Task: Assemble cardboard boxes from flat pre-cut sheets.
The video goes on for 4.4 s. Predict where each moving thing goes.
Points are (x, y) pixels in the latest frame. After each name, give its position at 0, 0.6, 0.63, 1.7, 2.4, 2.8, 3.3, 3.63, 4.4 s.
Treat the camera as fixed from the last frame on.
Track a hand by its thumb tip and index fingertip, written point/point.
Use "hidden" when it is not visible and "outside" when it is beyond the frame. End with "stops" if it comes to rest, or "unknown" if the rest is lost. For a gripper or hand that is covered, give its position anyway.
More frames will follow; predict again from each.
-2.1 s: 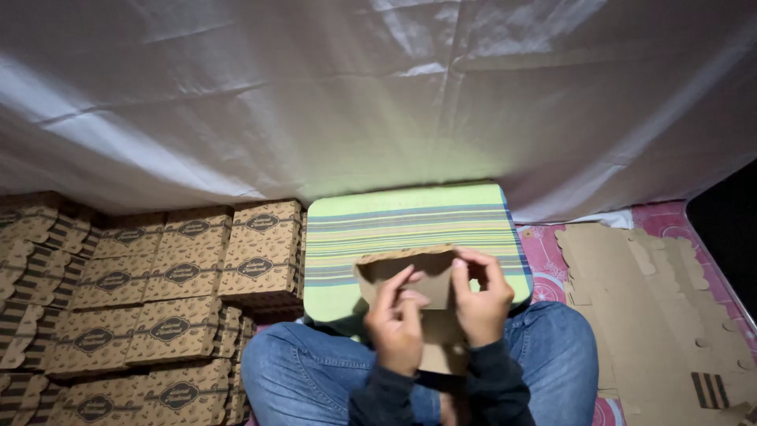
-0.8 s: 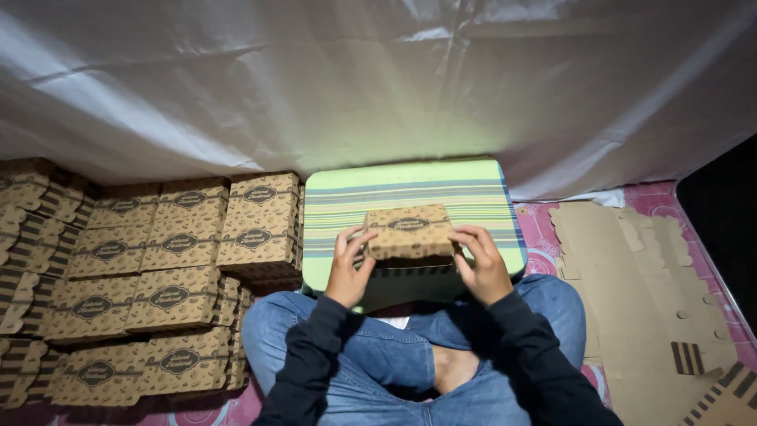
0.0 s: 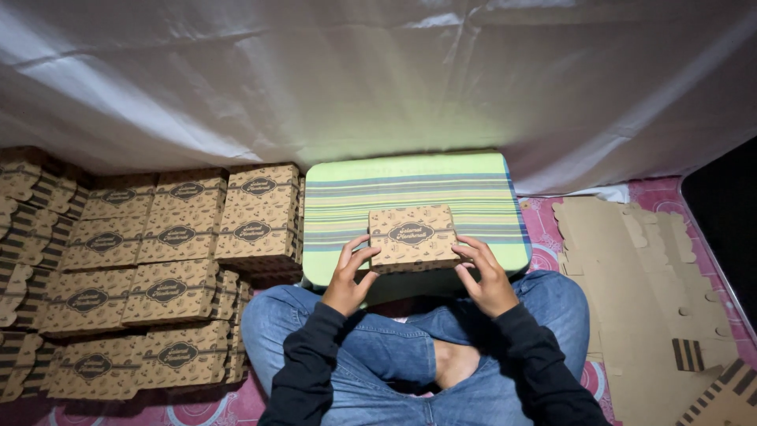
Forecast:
folded printed cardboard box: (412, 237) (410, 238) (410, 237) (405, 244) (167, 211) (93, 195) (91, 189) (89, 175) (89, 175)
left hand: (379, 272)/(382, 248) (376, 274)/(380, 251) (378, 276)/(380, 252) (369, 274)/(355, 255) (140, 243)/(149, 247) (64, 216)/(78, 230) (55, 205)/(72, 231) (100, 192)/(83, 191) (392, 225)/(383, 197)
right hand: (457, 264)/(451, 246) (456, 267)/(452, 251) (455, 268)/(453, 252) (445, 268)/(450, 254) (448, 268)/(450, 253) (480, 257)/(481, 252) (482, 260)/(483, 254) (480, 260)/(480, 255) (410, 219)/(418, 193)

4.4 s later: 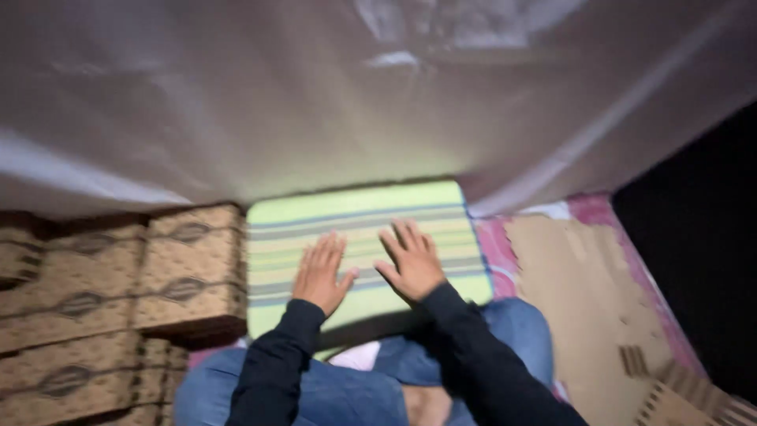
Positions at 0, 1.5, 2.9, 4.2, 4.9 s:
flat pre-cut cardboard sheet: (574, 308) (585, 301) (572, 295) (536, 205) (375, 250)
left hand: (356, 271)/(344, 240) (355, 267)/(338, 235) (356, 265)/(340, 233) (336, 265)/(326, 243) (293, 272)/(281, 253)
right hand: (377, 264)/(382, 234) (527, 268)/(534, 263) (528, 268)/(531, 270) (491, 272)/(493, 270) (365, 301)/(357, 280)

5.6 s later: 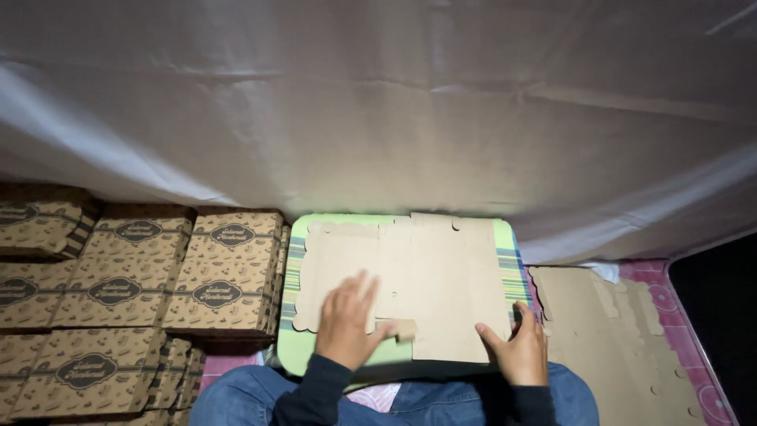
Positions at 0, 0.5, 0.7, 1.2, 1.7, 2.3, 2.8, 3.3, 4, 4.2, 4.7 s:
flat pre-cut cardboard sheet: (405, 284) (392, 281) (392, 280) (393, 282) (391, 281) (400, 292) (407, 292) (381, 293) (376, 284) stops
left hand: (394, 325)/(375, 277) (406, 331)/(391, 286) (406, 332)/(392, 285) (408, 330)/(391, 284) (407, 330)/(389, 283) (391, 318)/(363, 282) (391, 326)/(365, 290) (377, 295)/(368, 258) (392, 291)/(379, 252) stops
right hand: (480, 329)/(522, 307) (446, 313)/(452, 296) (437, 300)/(457, 267) (437, 246)/(455, 216) (435, 342)/(467, 308) (486, 350)/(490, 339) (490, 336)/(495, 319) (355, 362)/(354, 340) (402, 316)/(417, 275) (399, 277)/(412, 245) (392, 251)/(409, 223)

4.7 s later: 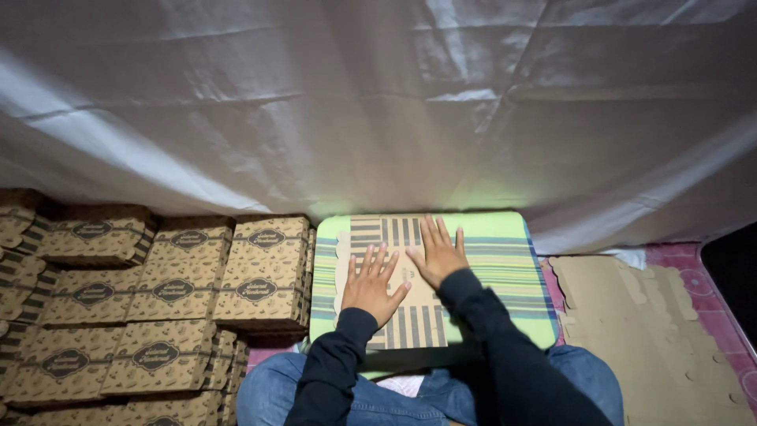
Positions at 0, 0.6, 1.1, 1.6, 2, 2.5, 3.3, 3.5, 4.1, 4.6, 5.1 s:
flat pre-cut cardboard sheet: (393, 280) (391, 285) (390, 288) (397, 285) (394, 280) (429, 283) (443, 280) (442, 277) (445, 277) (436, 281) (466, 272)
left hand: (411, 285)/(397, 255) (398, 285)/(382, 252) (380, 279)/(342, 259) (392, 282)/(353, 261) (328, 299)/(310, 279) (348, 315)/(330, 298) (353, 319)/(348, 309) (353, 321)/(349, 309) (353, 321)/(348, 310) (350, 308)/(347, 305) (458, 309)/(451, 296)
right hand: (407, 249)/(422, 222) (423, 386)/(440, 344) (431, 373)/(445, 333) (408, 358)/(410, 324) (434, 339)/(434, 330) (492, 357)/(529, 349) (348, 297)/(347, 269) (344, 275)/(345, 246) (362, 330)/(358, 293) (475, 296)/(478, 273) (478, 294)/(476, 266)

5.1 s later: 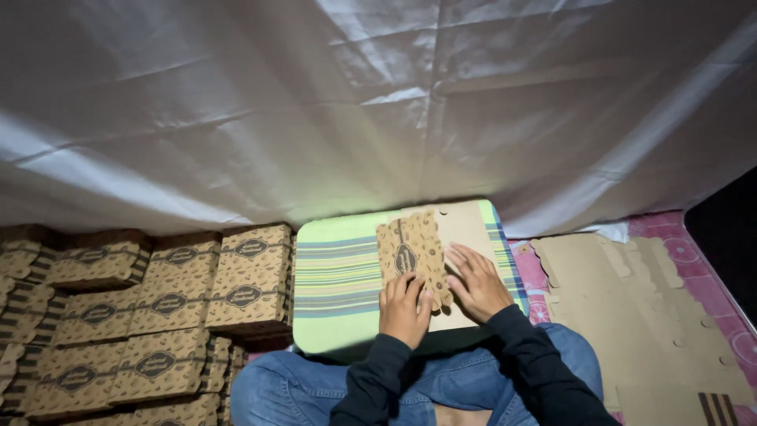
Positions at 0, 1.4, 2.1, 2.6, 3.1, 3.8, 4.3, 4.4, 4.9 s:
flat pre-cut cardboard sheet: (435, 258) (433, 262) (436, 263) (410, 271) (406, 267) stops
left hand: (429, 294)/(423, 282) (425, 330)/(393, 298) (447, 338)/(445, 305) (338, 346)/(330, 317) (325, 313)/(327, 305) (324, 321)/(328, 312) (333, 302)/(328, 299) (336, 301)/(331, 299) (362, 301)/(341, 300)
right hand: (449, 278)/(445, 252) (440, 289)/(433, 269) (458, 283)/(450, 261) (455, 281)/(452, 262) (448, 278)/(447, 267) stops

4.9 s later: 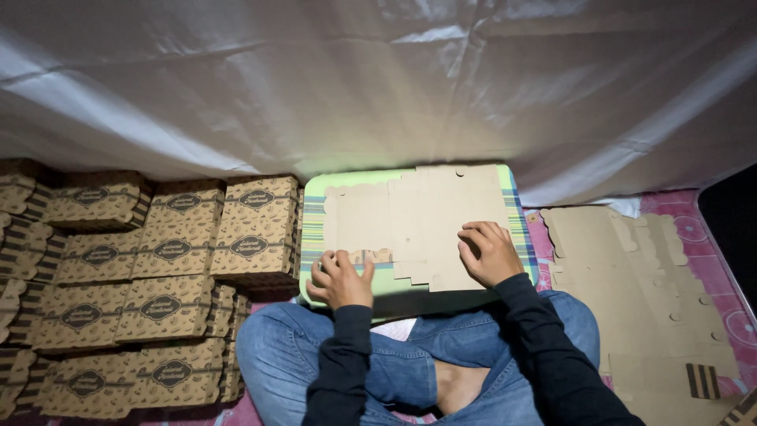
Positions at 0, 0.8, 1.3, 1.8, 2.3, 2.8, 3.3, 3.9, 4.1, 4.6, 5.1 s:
left hand: (367, 261)/(346, 259) (402, 279)/(395, 262) (399, 259)/(391, 253) (424, 258)/(395, 240) (423, 283)/(423, 264) (427, 275)/(427, 261) (429, 257)/(422, 244) (482, 257)/(429, 233) (466, 255)/(428, 236) stops
right hand: (461, 244)/(460, 237) (460, 243)/(459, 237) (459, 244)/(459, 237) (459, 244)/(459, 237) (482, 227)/(477, 226) (519, 218)/(511, 215) (519, 218)/(510, 213) (510, 218)/(503, 217) (481, 248)/(481, 236) (495, 256)/(507, 224) (510, 256)/(514, 209)

